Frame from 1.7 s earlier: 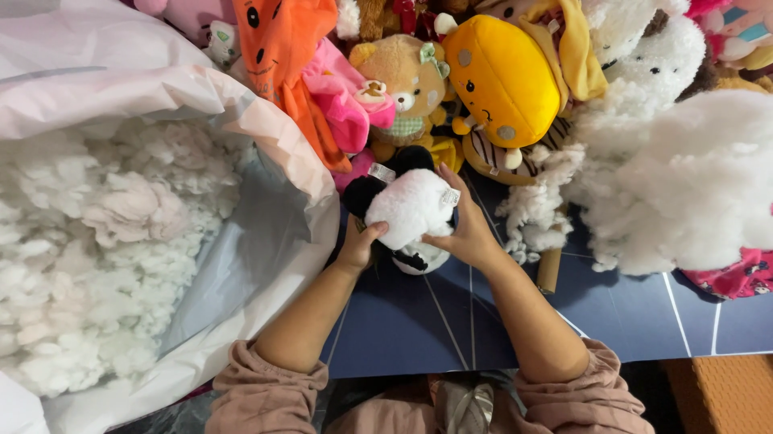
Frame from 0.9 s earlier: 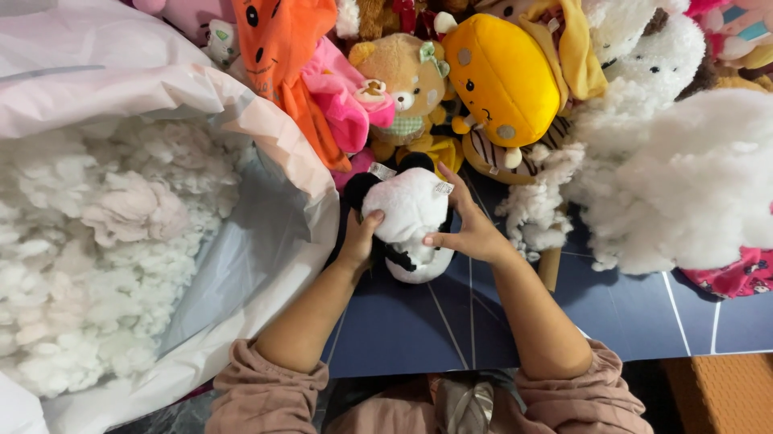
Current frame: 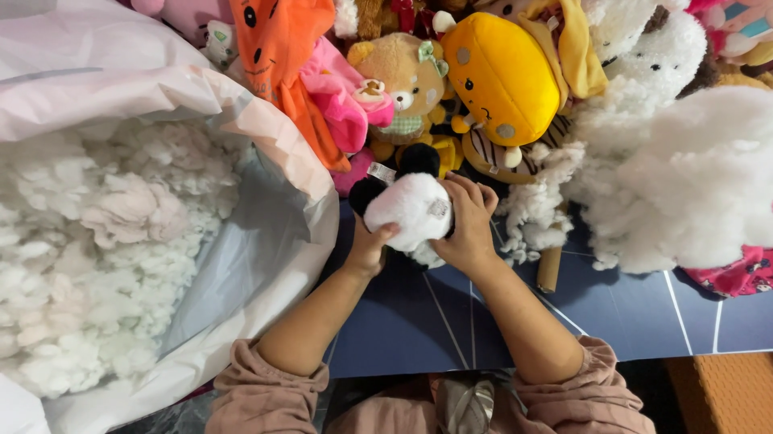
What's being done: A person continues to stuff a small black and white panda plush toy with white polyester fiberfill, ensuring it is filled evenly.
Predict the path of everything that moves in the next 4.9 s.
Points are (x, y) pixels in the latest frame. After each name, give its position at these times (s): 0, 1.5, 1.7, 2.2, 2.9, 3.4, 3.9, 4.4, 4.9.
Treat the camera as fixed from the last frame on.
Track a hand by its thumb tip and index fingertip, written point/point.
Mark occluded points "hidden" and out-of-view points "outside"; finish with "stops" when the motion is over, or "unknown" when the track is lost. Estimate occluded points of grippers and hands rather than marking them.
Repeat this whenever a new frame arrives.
black and white panda plush: (406, 210) (412, 222) (411, 223) (418, 226) (415, 227) (414, 224) (415, 226) (416, 227) (422, 231)
left hand: (402, 226)/(382, 195) (408, 225)/(406, 216) (404, 219)/(404, 217) (424, 242)/(415, 229) (420, 231)/(416, 226) (409, 217)/(407, 217) (420, 229)/(415, 222) (414, 226)/(413, 226) (424, 242)/(419, 239)
right hand: (431, 225)/(438, 181) (445, 226)/(429, 185) (435, 225)/(424, 189) (442, 200)/(446, 208) (447, 234)/(431, 200) (446, 241)/(424, 192) (448, 229)/(430, 199) (445, 239)/(426, 182) (444, 208)/(429, 203)

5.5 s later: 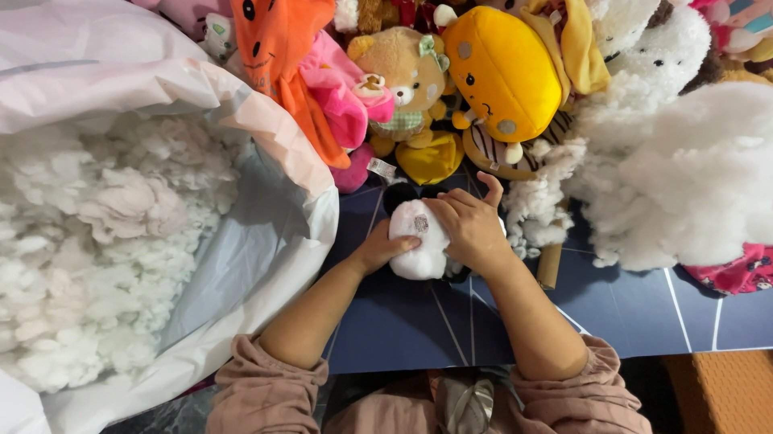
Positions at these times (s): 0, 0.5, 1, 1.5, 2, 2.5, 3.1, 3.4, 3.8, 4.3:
black and white panda plush: (424, 233) (417, 227) (422, 230) (420, 228) (425, 235) (424, 233) (426, 234) (418, 219) stops
left hand: (420, 239)/(417, 241) (411, 223)/(410, 227) (419, 237)/(417, 238) (412, 220)/(414, 225) (421, 247)/(417, 245) (414, 231)/(416, 233) (421, 242)/(420, 243) (399, 218)/(405, 214) (394, 219)/(399, 209) (412, 243)/(408, 213)
right hand: (442, 213)/(422, 202) (444, 236)/(422, 193) (448, 220)/(428, 203) (445, 236)/(428, 199) (457, 216)/(442, 215) (450, 228)/(437, 206) (452, 204)/(451, 217) (443, 218)/(442, 173) (430, 226)/(467, 150) (439, 231)/(439, 174)

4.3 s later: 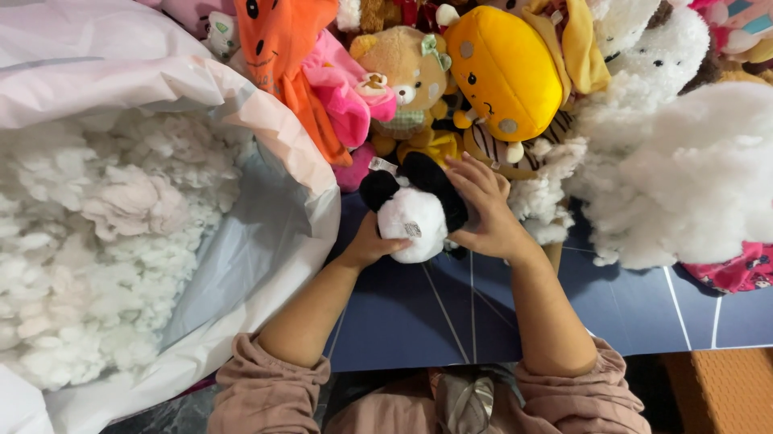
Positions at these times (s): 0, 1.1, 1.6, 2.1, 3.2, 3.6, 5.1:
black and white panda plush: (415, 213) (417, 220) (417, 219) (404, 192) (410, 196) (401, 201) (407, 211)
loose clump of white fiberfill: (542, 203) (542, 203) (542, 203) (542, 203) (513, 214) (529, 195) (529, 195)
wispy tuft of white fiberfill: hidden hidden hidden hidden (484, 189) (431, 184) hidden
left hand: (412, 242)/(408, 212) (412, 212)/(410, 207) (414, 212)/(409, 207) (368, 172)/(378, 181) (386, 182)/(384, 186) (392, 189)/(388, 188) (400, 209)/(398, 205)
right hand: (439, 230)/(439, 173) (446, 220)/(429, 183) (443, 233)/(435, 183) (529, 167)/(528, 156) (496, 201)/(482, 181) (428, 198)/(427, 192) (447, 209)/(424, 181)

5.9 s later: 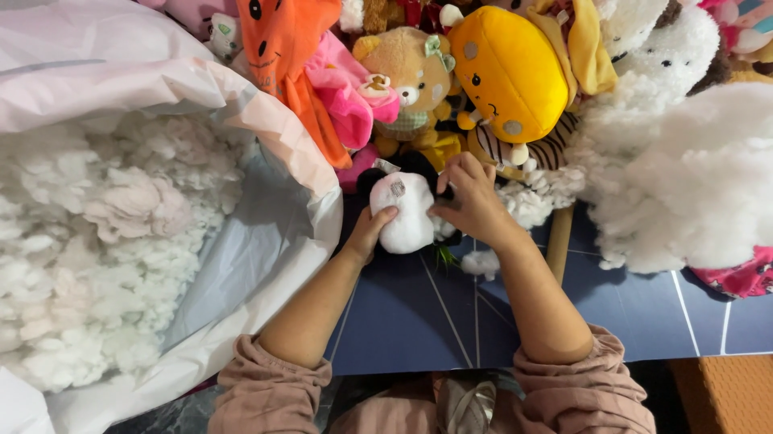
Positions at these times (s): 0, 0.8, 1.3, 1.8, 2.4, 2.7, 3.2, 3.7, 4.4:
left hand: (403, 205)/(402, 203) (411, 225)/(411, 222) (413, 236)/(411, 225) (407, 214)/(409, 210) (414, 223)/(413, 218) (416, 227)/(412, 218) (394, 211)/(393, 203) (407, 223)/(403, 211) (407, 223)/(406, 207)
right hand: (430, 208)/(445, 197) (446, 229)/(414, 178) (441, 201)/(427, 190) (450, 221)/(422, 182) (451, 224)/(432, 160) (449, 218)/(433, 157) (435, 227)/(451, 139) (438, 208)/(457, 139) (439, 203)/(450, 151)

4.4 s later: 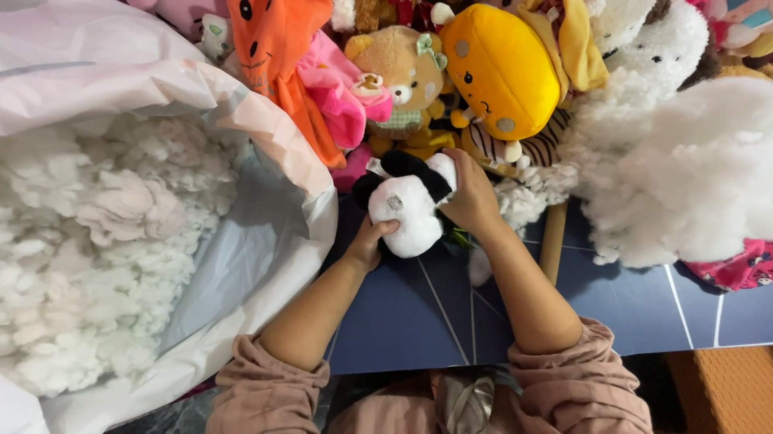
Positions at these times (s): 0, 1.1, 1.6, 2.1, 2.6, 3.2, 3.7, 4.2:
black and white panda plush: (407, 203) (408, 210) (409, 191) (429, 183) (419, 193) (410, 205) (402, 193) (404, 198)
small ball of white fiberfill: (478, 266) (478, 266) (478, 266) (478, 266) (478, 266) (478, 266) (480, 267) (415, 188)
left hand: (402, 220)/(401, 205) (407, 238)/(406, 212) (403, 221)/(399, 196) (396, 229)/(389, 206) (407, 223)/(367, 163) (405, 205)/(388, 190) (400, 188)/(376, 181) (402, 209)/(379, 182)
right hand: (434, 201)/(444, 148) (439, 186)/(432, 166) (435, 193)/(453, 127) (458, 172)/(479, 126) (437, 183)/(451, 143) (428, 186)/(424, 172) (484, 280)/(475, 261) (418, 183)/(413, 181)

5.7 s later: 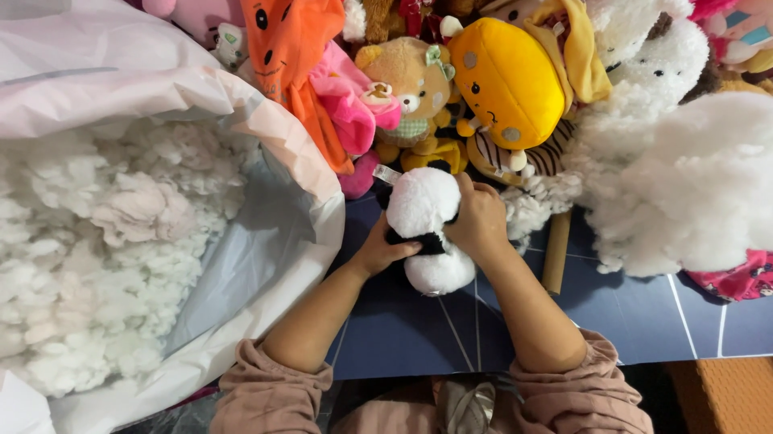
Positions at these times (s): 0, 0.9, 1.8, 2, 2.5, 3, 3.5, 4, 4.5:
black and white panda plush: (429, 230) (416, 232) (417, 231) (415, 228) (415, 224) (416, 223) (408, 218) stops
loose clump of white fiberfill: (535, 203) (535, 203) (535, 203) (535, 203) (504, 220) (502, 220) (517, 211) stops
pinch of white fiberfill: hidden hidden hidden hidden (524, 179) (488, 181) (426, 210) (425, 213) (435, 210)
left hand: (417, 250)/(407, 209) (406, 208)/(383, 196) (405, 214)/(396, 200) (402, 209)/(396, 196) (395, 204)/(389, 191) (395, 204)/(388, 190) (393, 202)/(381, 192) (399, 219)/(375, 192) (404, 230)/(374, 190)
right hand: (456, 221)/(454, 182) (418, 224)/(424, 162) (427, 222)/(426, 187) (441, 198)/(438, 185) (513, 189)/(529, 165) (471, 181)/(476, 167) (447, 217)/(417, 200) (430, 217)/(426, 214) (435, 215)/(442, 208)

